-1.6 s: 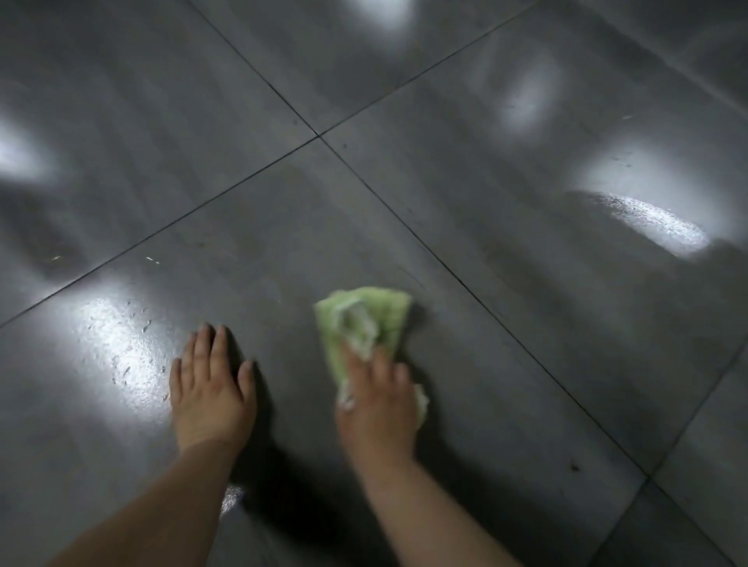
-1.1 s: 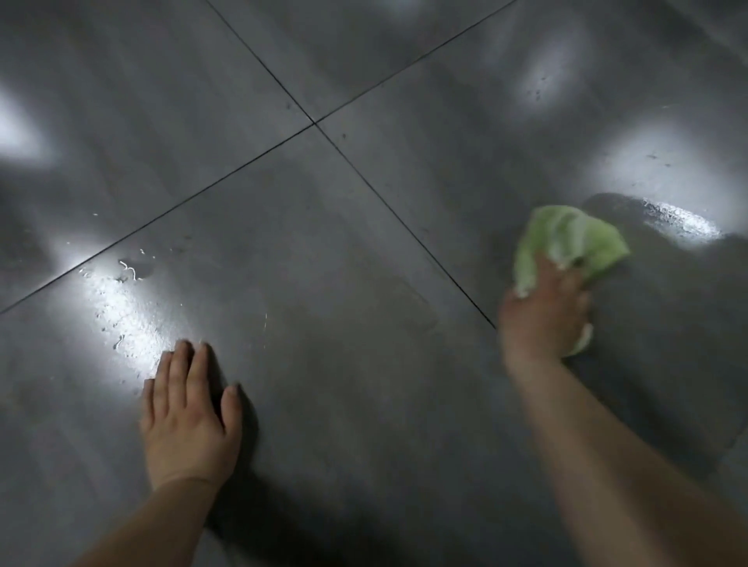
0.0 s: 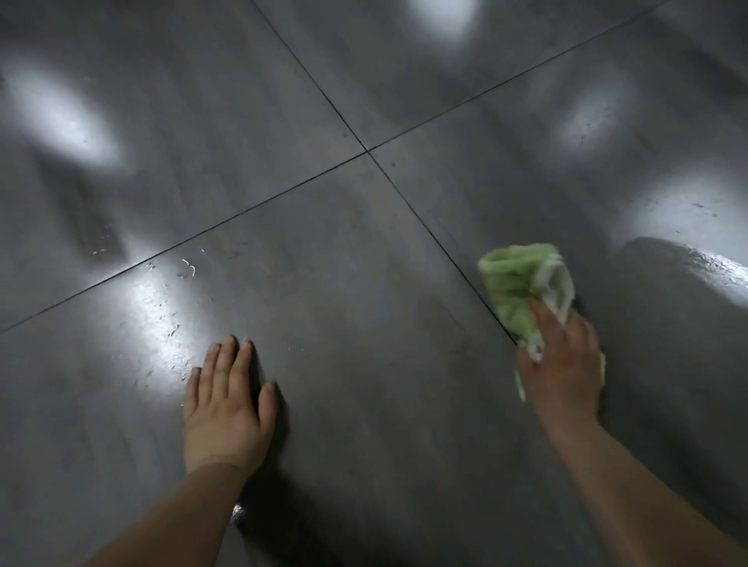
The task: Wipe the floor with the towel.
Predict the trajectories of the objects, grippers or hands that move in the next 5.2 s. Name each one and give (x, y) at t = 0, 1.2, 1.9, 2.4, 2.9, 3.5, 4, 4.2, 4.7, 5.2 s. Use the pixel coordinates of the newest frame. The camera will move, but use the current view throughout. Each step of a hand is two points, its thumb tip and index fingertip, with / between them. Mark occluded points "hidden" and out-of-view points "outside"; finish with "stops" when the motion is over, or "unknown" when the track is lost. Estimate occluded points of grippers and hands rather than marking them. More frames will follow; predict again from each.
green towel with white trim: (535, 299) (298, 316) (302, 339) (308, 399) (312, 355) (363, 223) (265, 148) (27, 239) (157, 204) (288, 222)
left hand: (268, 381)/(246, 352) outside outside (187, 403)/(138, 368) (190, 411)/(141, 362) (120, 359)/(80, 338) (118, 354)/(90, 344) (96, 368)/(81, 364) (104, 341)/(99, 346) (111, 351)/(84, 333)
right hand: (525, 342)/(528, 300) (312, 353)/(296, 312) (327, 385)/(303, 340) (297, 471)/(286, 416) (310, 419)/(293, 378) (326, 256)/(343, 226) (265, 180)/(264, 143) (27, 278)/outside (157, 242)/(147, 221) (263, 273)/(266, 235)

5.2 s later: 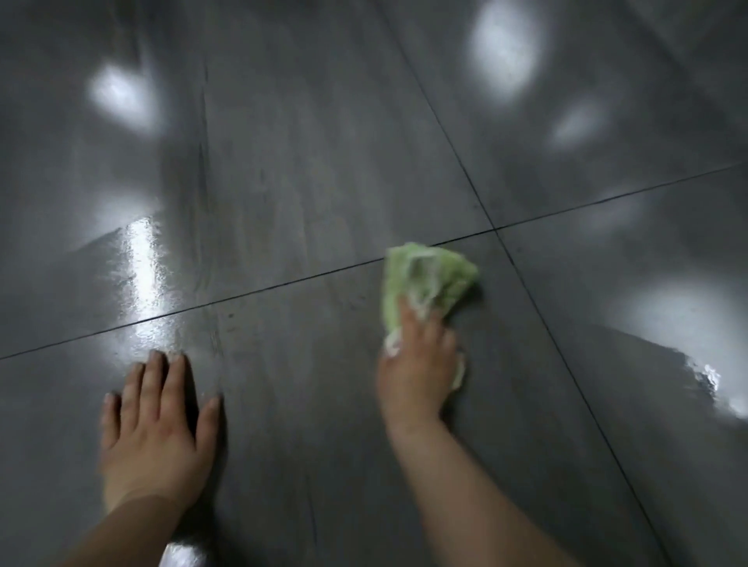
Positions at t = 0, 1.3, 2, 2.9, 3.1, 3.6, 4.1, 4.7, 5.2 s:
green towel with white trim: (424, 293) outside (410, 549) outside (365, 517) (405, 363) (246, 206) (197, 190) (219, 310)
left hand: (213, 392)/(175, 354) (443, 547)/(409, 471) (406, 449)/(422, 417) outside (325, 466)/(307, 406) (66, 432)/(29, 384) (66, 421)/(46, 395) (65, 415)/(35, 387) (65, 421)/(47, 397)
right hand: (387, 341)/(393, 298) outside/(515, 555) (486, 556)/(480, 502) outside/(441, 510) (419, 525)/(418, 460) (383, 409)/(397, 367) (238, 234)/(240, 198) (195, 221)/(194, 187) (230, 365)/(218, 325)

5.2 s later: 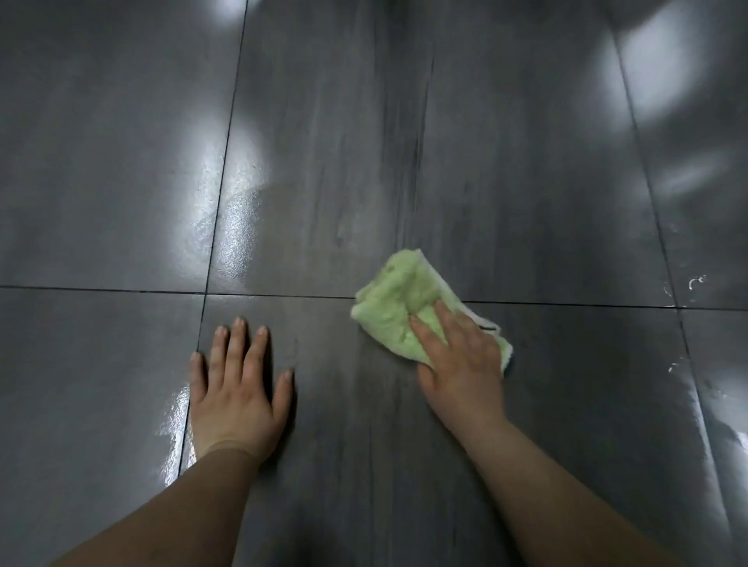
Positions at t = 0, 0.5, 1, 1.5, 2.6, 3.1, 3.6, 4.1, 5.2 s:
green towel with white trim: (416, 313) (477, 422) (387, 354) (248, 401) (324, 460) (384, 454) (658, 472) outside outside
left hand: (284, 368)/(259, 337) (284, 367)/(256, 310) (158, 556)/(38, 490) (155, 552)/(34, 489) (154, 552)/(39, 488) (222, 526)/(210, 480) (495, 436)/(459, 396) outside/(696, 430) (708, 486)/(668, 433)
right hand: (419, 367)/(408, 325) (453, 471)/(474, 418) (342, 372)/(378, 318) (272, 452)/(244, 399) (363, 533)/(317, 472) (362, 554)/(356, 475) outside/(652, 485) outside (720, 565)/outside

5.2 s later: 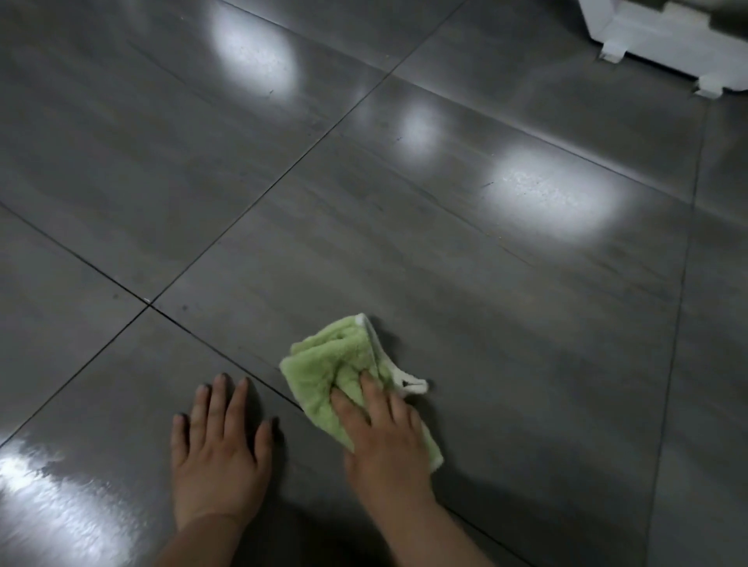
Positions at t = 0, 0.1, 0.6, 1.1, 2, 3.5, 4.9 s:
green towel with white trim: (348, 380) (389, 394) (533, 346) (609, 243) (397, 131) (351, 296) (36, 309)
left hand: (268, 413)/(246, 388) (268, 416)/(240, 377) (298, 371)/(274, 371) (317, 283)/(286, 267) (317, 267)/(292, 265) (18, 330)/outside outside
right hand: (335, 454)/(332, 389) (414, 444)/(390, 396) (527, 387)/(528, 348) (573, 246)/(605, 233) (386, 154)/(390, 129) (335, 338)/(342, 294) (50, 348)/(39, 310)

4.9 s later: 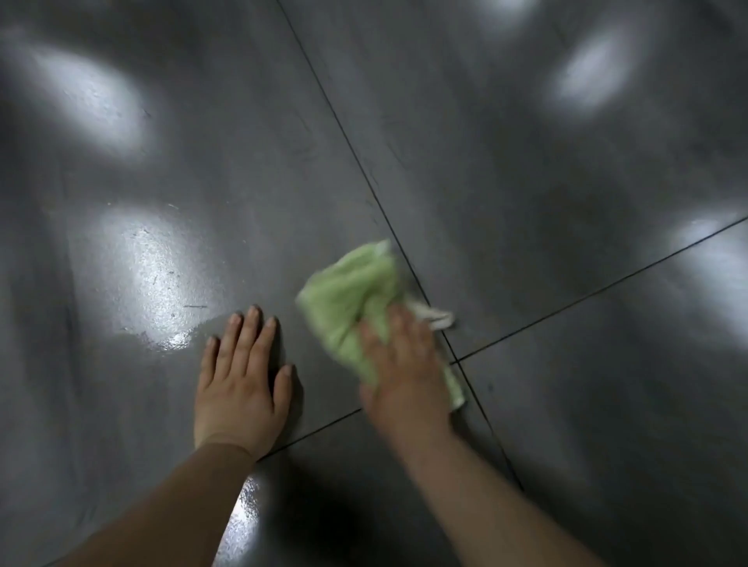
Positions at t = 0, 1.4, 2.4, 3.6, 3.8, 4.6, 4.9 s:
green towel with white trim: (365, 313) (509, 481) (436, 254) (539, 360) (352, 445) (519, 449) outside
left hand: (283, 364)/(266, 325) (286, 431)/(274, 371) (242, 392)/(230, 359) (248, 406)/(234, 360) (250, 412)/(232, 356) (267, 387)/(259, 342) (443, 350)/(408, 261)
right hand: (368, 368)/(364, 313) (507, 509)/(514, 474) (394, 280)/(413, 232) (490, 404)/(512, 357) (324, 527)/(322, 465) (516, 555)/(487, 493) outside

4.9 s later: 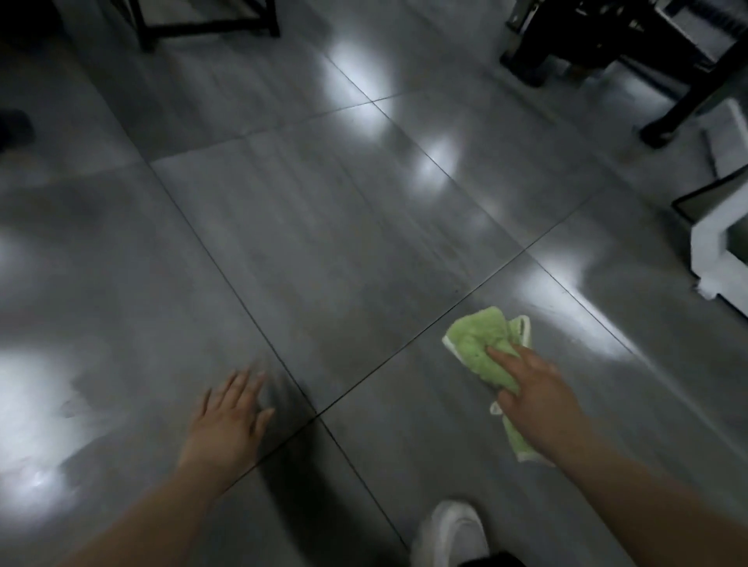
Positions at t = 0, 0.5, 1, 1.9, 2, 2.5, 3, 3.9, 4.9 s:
green towel with white trim: (493, 357) (498, 327) (294, 250) (478, 289) (407, 281) (400, 308) (393, 313) (584, 358) (612, 370)
left hand: (272, 403)/(262, 354) (320, 318)/(303, 304) (319, 301)/(301, 295) (325, 310)/(304, 298) (325, 311)/(303, 299) (323, 315)/(303, 297) (324, 317)/(304, 300) (435, 278)/(423, 259) (434, 272)/(419, 253)
right hand: (491, 380)/(482, 335) (471, 336)/(495, 326) (308, 268)/(289, 271) (442, 303)/(456, 291) (383, 313)/(390, 284) (386, 332)/(382, 311) (366, 343)/(370, 315) (559, 383)/(576, 364) (578, 365)/(598, 370)

